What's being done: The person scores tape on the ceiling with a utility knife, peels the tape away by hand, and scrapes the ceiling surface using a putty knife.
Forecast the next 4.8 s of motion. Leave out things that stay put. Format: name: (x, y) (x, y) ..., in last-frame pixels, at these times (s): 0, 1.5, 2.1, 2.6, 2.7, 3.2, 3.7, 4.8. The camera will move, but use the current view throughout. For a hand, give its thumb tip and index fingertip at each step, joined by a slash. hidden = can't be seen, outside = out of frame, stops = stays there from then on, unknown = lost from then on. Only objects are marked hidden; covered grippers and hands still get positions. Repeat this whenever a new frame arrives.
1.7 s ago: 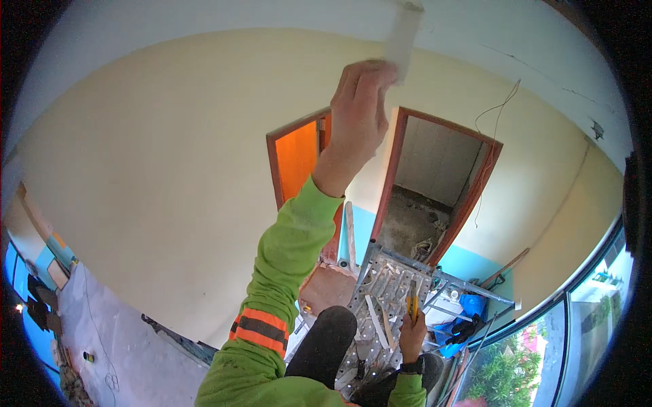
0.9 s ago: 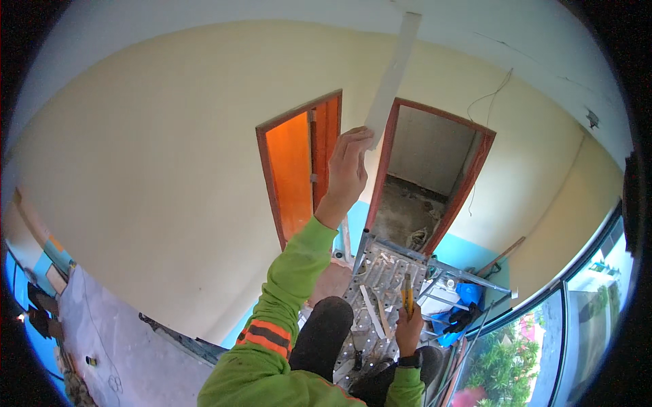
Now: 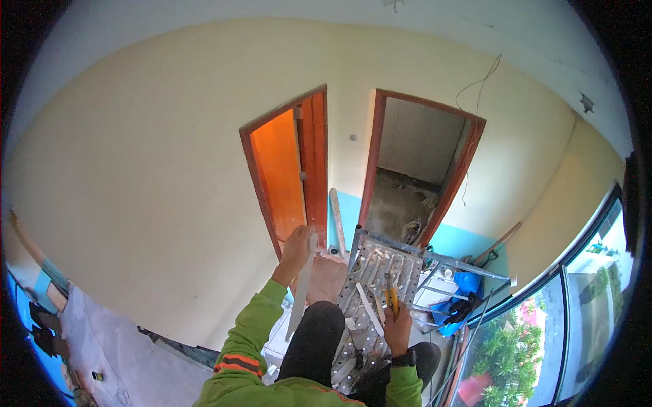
yellow utility knife: (392, 297) (410, 295) (453, 305) (531, 232) (537, 207) (533, 91) (536, 74) (536, 68)
left hand: (309, 236)/(311, 229) (367, 224)/(363, 226) (364, 273)/(363, 271) (351, 268)/(352, 263) (360, 271)/(360, 266) (363, 272)/(364, 268) (360, 274)/(362, 269) (355, 273)/(363, 267)
right hand: (390, 309)/(397, 301) (397, 306)/(406, 303) (445, 306)/(446, 305) (526, 226)/(533, 227) (536, 198)/(544, 200) (534, 86)/(538, 91) (530, 73)/(530, 83) (529, 72)/(530, 80)

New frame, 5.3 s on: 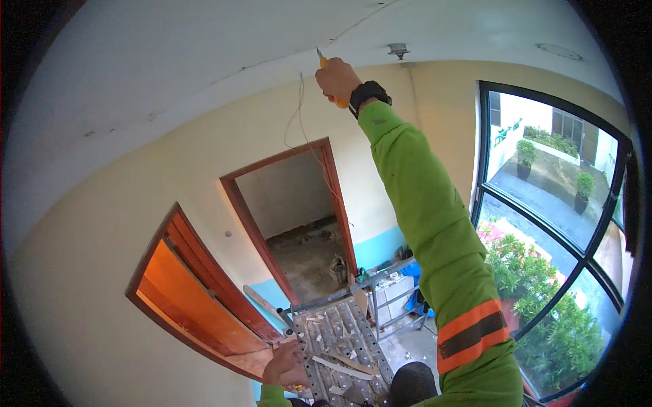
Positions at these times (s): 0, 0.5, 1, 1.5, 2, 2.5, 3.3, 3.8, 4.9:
yellow utility knife: (323, 63) (321, 58) (331, 53) (370, 43) (410, 26) (491, 11) (334, 79) (331, 71) (356, 52)
left hand: (302, 357)/(304, 347) (302, 356)/(303, 346) (315, 359)/(315, 351) (320, 365)/(319, 359) (315, 362)/(317, 356) (312, 365)/(314, 358) (310, 383)/(310, 375) (307, 390)/(308, 384) (320, 373)/(320, 366)
right hand: (318, 74)/(326, 83) (317, 72)/(325, 83) (339, 72)/(349, 79) (357, 83)/(366, 85) (405, 70)/(416, 71) (483, 43)/(489, 70) (323, 83)/(332, 89) (318, 70)/(325, 75) (351, 77)/(357, 77)

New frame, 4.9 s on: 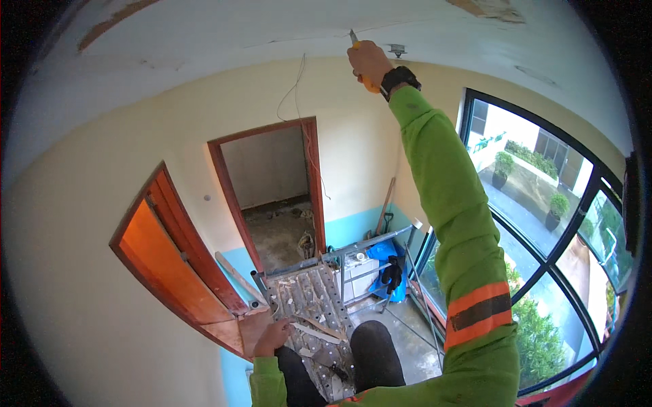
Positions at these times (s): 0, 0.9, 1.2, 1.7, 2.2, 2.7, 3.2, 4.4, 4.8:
yellow utility knife: (358, 48) (522, 65) (575, 94) hidden (358, 289) (324, 379) (319, 375) stops
left hand: (294, 327)/(293, 320) (290, 319)/(291, 313) (288, 320)/(290, 314) (292, 324)/(293, 319) (287, 334)/(287, 329) (291, 336)/(287, 335) (286, 335)/(283, 332) (291, 331)/(288, 327) (341, 316)/(342, 307)
right hand: (350, 67)/(354, 68) (410, 61)/(412, 65) (445, 60)/(441, 67) (446, 189)/(443, 177) (372, 270)/(376, 257) (320, 370)/(322, 372) (315, 366)/(318, 369) (310, 367)/(312, 371) (304, 363)/(308, 367)

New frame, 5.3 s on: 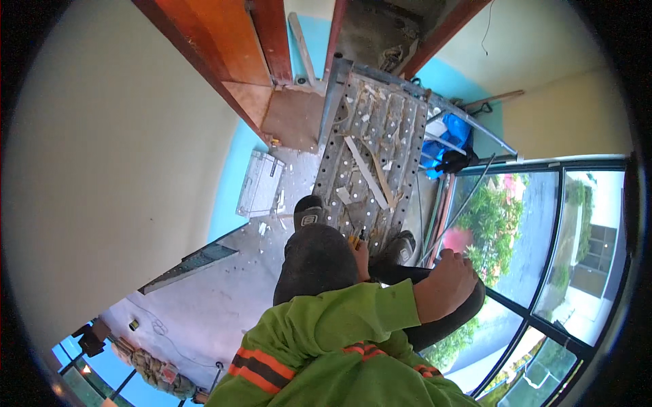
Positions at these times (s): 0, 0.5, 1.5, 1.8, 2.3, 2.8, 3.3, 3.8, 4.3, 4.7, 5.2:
yellow utility knife: (356, 239) (359, 225) (378, 270) hidden hidden hidden hidden hidden hidden hidden hidden
left hand: (458, 288)/(459, 280) (462, 271)/(464, 266) (455, 235)/(468, 220) (439, 229)/(451, 216) (442, 231)/(452, 217) (443, 231)/(453, 218) (446, 232)/(455, 213) (445, 236)/(452, 214) (442, 230)/(451, 207) (438, 228)/(448, 207) (439, 233)/(447, 212)
right hand: (350, 239)/(351, 243) (356, 228)/(363, 223) unknown

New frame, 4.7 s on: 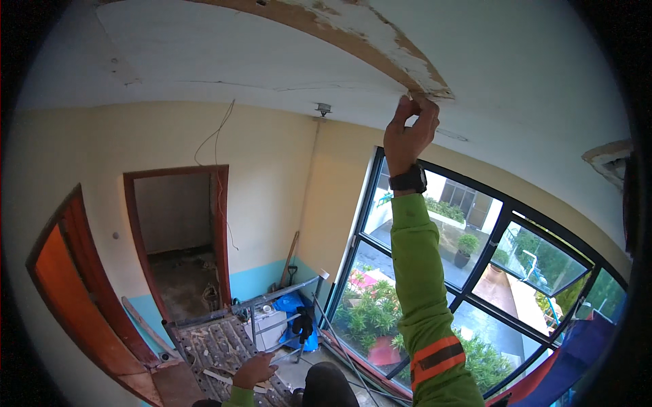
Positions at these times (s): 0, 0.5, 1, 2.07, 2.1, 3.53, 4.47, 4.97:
brown-backed torn tape strip: hidden (415, 92) (412, 90) (397, 88) (397, 88) (317, 165) hidden hidden
left hand: (277, 368)/(273, 354) (279, 369)/(274, 357) (278, 370)/(274, 358) (280, 369)/(277, 358) (279, 369)/(277, 358) (278, 369)/(277, 358) (281, 367)/(277, 356) (186, 329)/(187, 323)
right hand: (403, 100)/(410, 97) (406, 97)/(408, 96) (400, 93)/(406, 94) (396, 100)/(399, 94) (396, 102)/(398, 96) (340, 188)/(338, 201) (326, 121)/(327, 128) (280, 399)/(285, 397)

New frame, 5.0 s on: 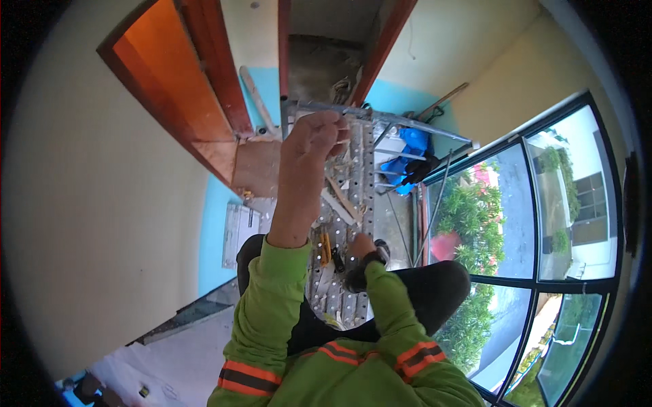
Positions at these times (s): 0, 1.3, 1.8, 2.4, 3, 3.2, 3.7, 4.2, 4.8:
left hand: (372, 116)/(376, 107) (403, 127)/(406, 124) (437, 140)/(437, 138) (437, 145)/(436, 139) (441, 155)/(442, 149) (438, 155)/(439, 148) (445, 161)/(447, 152) (437, 154)/(438, 145) (445, 162)/(447, 148)
right hand: (382, 236)/(388, 237) (598, 167)/(603, 159) unknown

